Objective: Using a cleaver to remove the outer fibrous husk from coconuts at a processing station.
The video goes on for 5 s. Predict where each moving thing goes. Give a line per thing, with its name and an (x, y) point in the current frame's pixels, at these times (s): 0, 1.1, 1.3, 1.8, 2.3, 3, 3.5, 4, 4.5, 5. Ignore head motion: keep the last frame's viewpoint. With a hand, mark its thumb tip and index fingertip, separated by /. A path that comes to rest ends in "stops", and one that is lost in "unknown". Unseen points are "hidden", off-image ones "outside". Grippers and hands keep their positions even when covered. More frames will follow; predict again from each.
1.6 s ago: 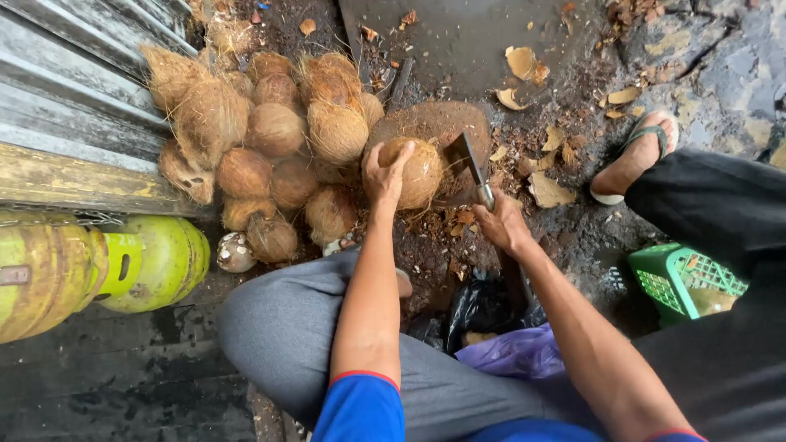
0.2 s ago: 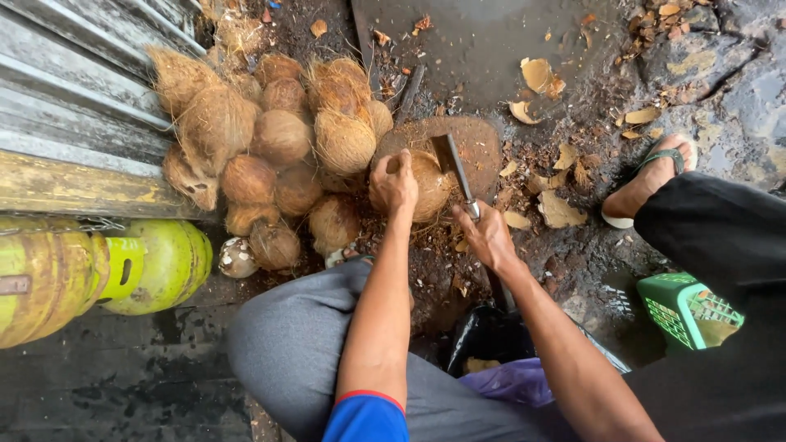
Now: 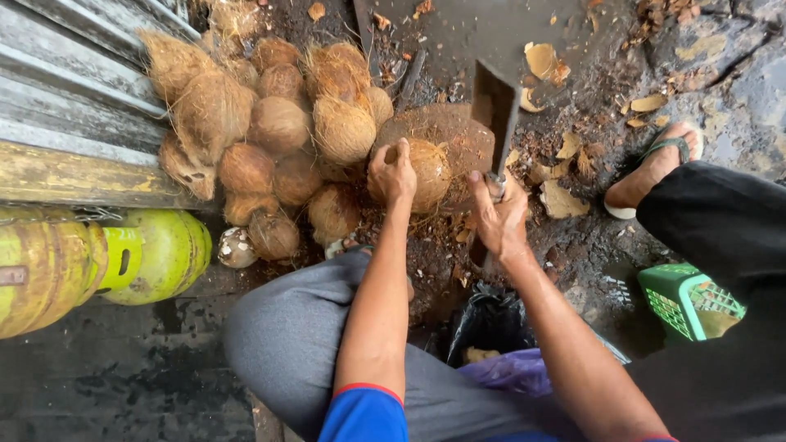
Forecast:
metal cleaver: (497, 141) (468, 170) (492, 155) (481, 165) (462, 180) (483, 152) (476, 173) (466, 179) (464, 176) (474, 157)
left hand: (405, 140)/(399, 145) (410, 142)/(396, 147) (411, 145)/(398, 149) (410, 144)/(396, 148) (423, 139)/(399, 150) (426, 142)/(402, 135) (415, 144)/(388, 132) (411, 141)/(395, 147) (408, 141)/(393, 144) (404, 142)/(392, 146)
right hand: (467, 174)/(469, 194) (456, 192)/(466, 214) (468, 177)/(472, 203) (465, 186)/(469, 205) (457, 204)/(466, 219) (466, 176)/(472, 199) (462, 196)/(471, 213) (456, 204)/(470, 227) (458, 205)/(461, 232) (454, 184)/(462, 215)

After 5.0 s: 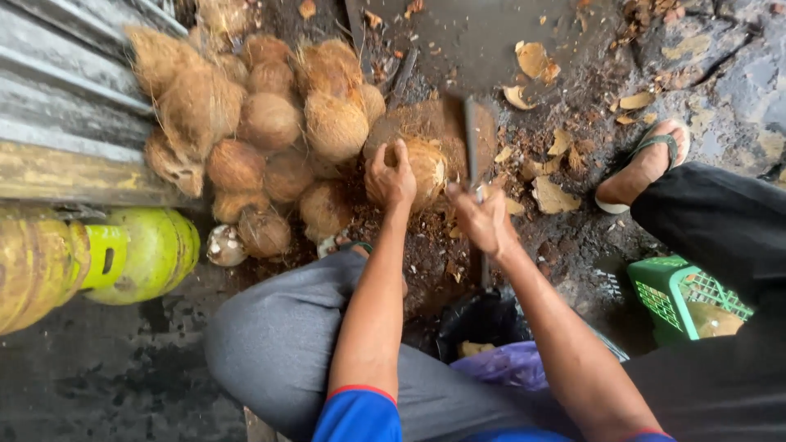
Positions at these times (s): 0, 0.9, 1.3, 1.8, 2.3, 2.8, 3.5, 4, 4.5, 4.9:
metal cleaver: (472, 160) (468, 161) (475, 171) (492, 176) (477, 169) (485, 157) (459, 174) (503, 154) (487, 151) (476, 158)
left hand: (399, 143)/(386, 147) (400, 149)/(390, 152) (430, 157)/(391, 157) (428, 150)/(399, 150) (411, 143)/(397, 148) stops
right hand: (451, 187)/(459, 218) (452, 193)/(461, 216) (466, 214)/(471, 205) (480, 210)/(484, 208) (470, 201)/(471, 221) (464, 188)/(471, 211) (453, 204)/(461, 215) (484, 186)/(494, 208) (465, 186)/(473, 212) (463, 186)/(472, 209)

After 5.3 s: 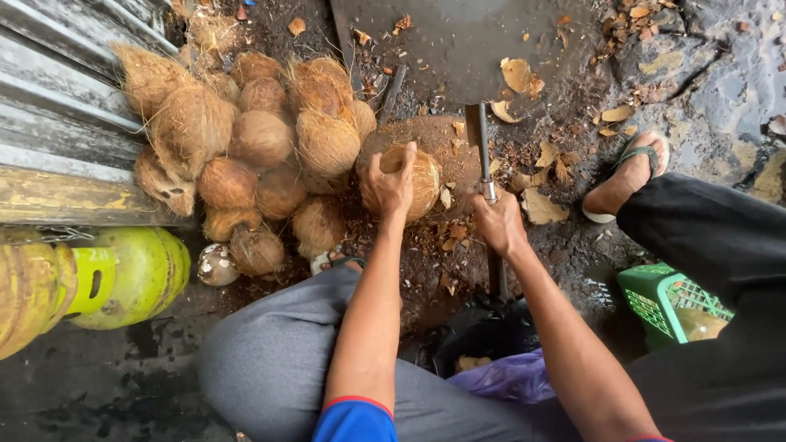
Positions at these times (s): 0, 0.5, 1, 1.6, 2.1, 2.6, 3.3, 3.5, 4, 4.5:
metal cleaver: (483, 162) (474, 153) (466, 173) (477, 163) (460, 169) (474, 164) (466, 171) (487, 182) (452, 187) (476, 158)
left hand: (410, 145)/(386, 153) (437, 181)/(394, 155) (401, 146)/(394, 163) (400, 147)/(393, 159) (401, 149)/(392, 162) (405, 144)/(397, 158) (403, 144)/(397, 159) (406, 142)/(397, 157) (410, 144)/(399, 157) (413, 148)/(399, 158)
right hand: (469, 190)/(473, 208) (472, 185)/(475, 195) (455, 203)/(464, 226) (459, 187)/(469, 213) (454, 192)/(467, 213) (461, 188)/(470, 211) (458, 193)/(467, 218) (471, 208)/(480, 226) (444, 216)/(456, 232) (457, 193)/(460, 215)

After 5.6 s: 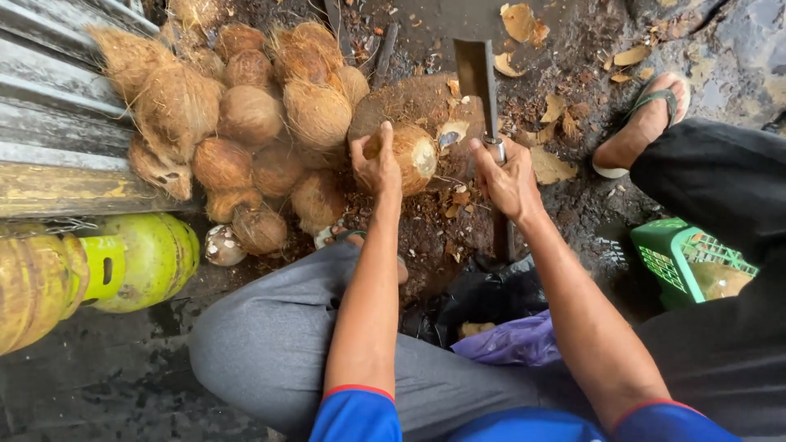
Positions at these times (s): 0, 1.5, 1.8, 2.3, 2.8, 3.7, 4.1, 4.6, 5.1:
metal cleaver: (484, 108) (478, 143) (499, 106) (466, 123) (473, 110) (457, 163) (477, 120) (474, 113) (445, 160)
left hand: (391, 122)/(376, 135) (406, 131)/(378, 135) (399, 123)/(381, 132) (388, 121)/(375, 134) (388, 122)/(375, 136) (395, 126)/(376, 140) (393, 125)/(378, 136) (393, 127)/(374, 137) (396, 131)/(376, 143)
right hand: (477, 143)/(480, 169) (467, 173)/(475, 180) (488, 141)/(490, 152) (455, 156)/(465, 184) (448, 153)/(467, 183) (448, 194)/(461, 206) (467, 149)/(473, 171) (450, 149)/(458, 177) (448, 190)/(457, 202)

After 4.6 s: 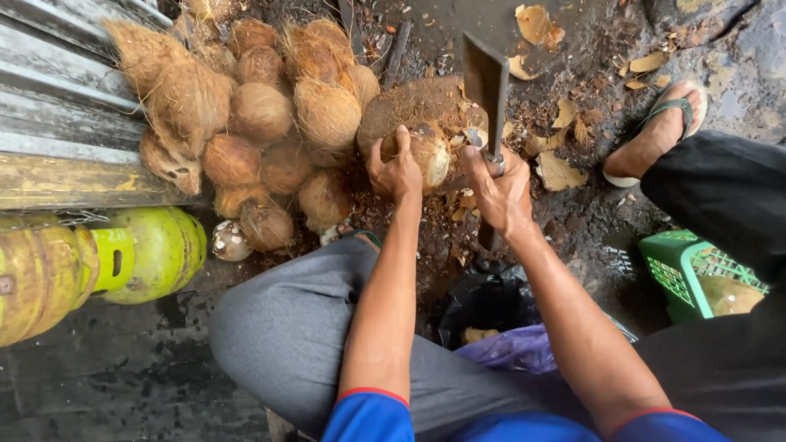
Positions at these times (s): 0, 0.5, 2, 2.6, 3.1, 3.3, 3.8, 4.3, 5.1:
metal cleaver: (491, 114) (459, 160) (475, 154) (486, 138) (494, 118) (467, 156) (476, 142) (472, 157) (490, 131)
left hand: (408, 127)/(389, 137) (411, 131)/(390, 143) (442, 132)/(399, 136) (414, 122)/(398, 136) (414, 124)/(396, 137) (412, 122)/(394, 137) (416, 123)/(396, 138) (415, 126)/(396, 140) (408, 130)/(395, 144)
right hand: (466, 150)/(473, 178) (461, 191)/(470, 203) (468, 186)/(476, 200) (471, 165)/(483, 188) (471, 158)/(481, 184) (458, 187)/(469, 207) (471, 178)/(480, 192) (463, 187)/(477, 204) (473, 164)/(485, 186)

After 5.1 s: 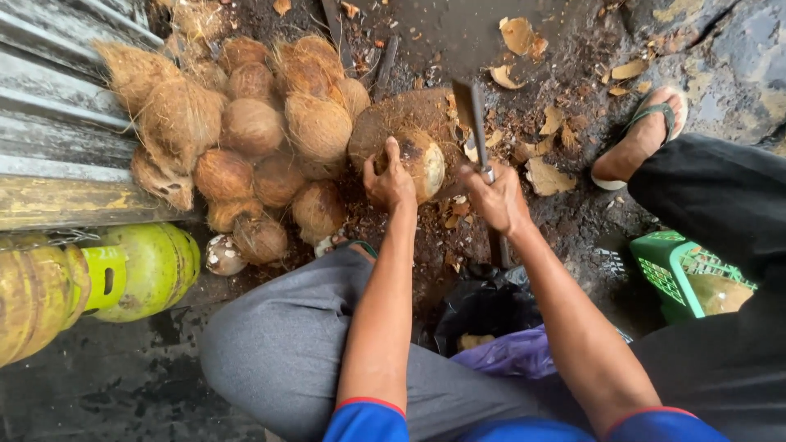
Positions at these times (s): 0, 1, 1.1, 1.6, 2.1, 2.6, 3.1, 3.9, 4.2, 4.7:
metal cleaver: (476, 138) (462, 145) (461, 166) (474, 150) (458, 146) (461, 131) (449, 143) (466, 147) (460, 155) (455, 155)
left hand: (395, 137)/(383, 151) (404, 138)/(385, 147) (401, 140)/(384, 149) (417, 136)/(380, 136) (400, 135)/(382, 138) (395, 129)/(378, 131) (400, 137)/(381, 140) (419, 134)/(380, 131) (406, 129)/(388, 133) (405, 131)/(385, 135)
right hand: (461, 171)/(472, 192) (446, 178)/(456, 197) (455, 203)/(465, 209) (461, 180)/(476, 195) (445, 172)/(459, 196) (443, 161)/(462, 186) (438, 172)/(450, 188) (456, 179)/(470, 199) (453, 183)/(464, 205) (444, 183)/(464, 208)

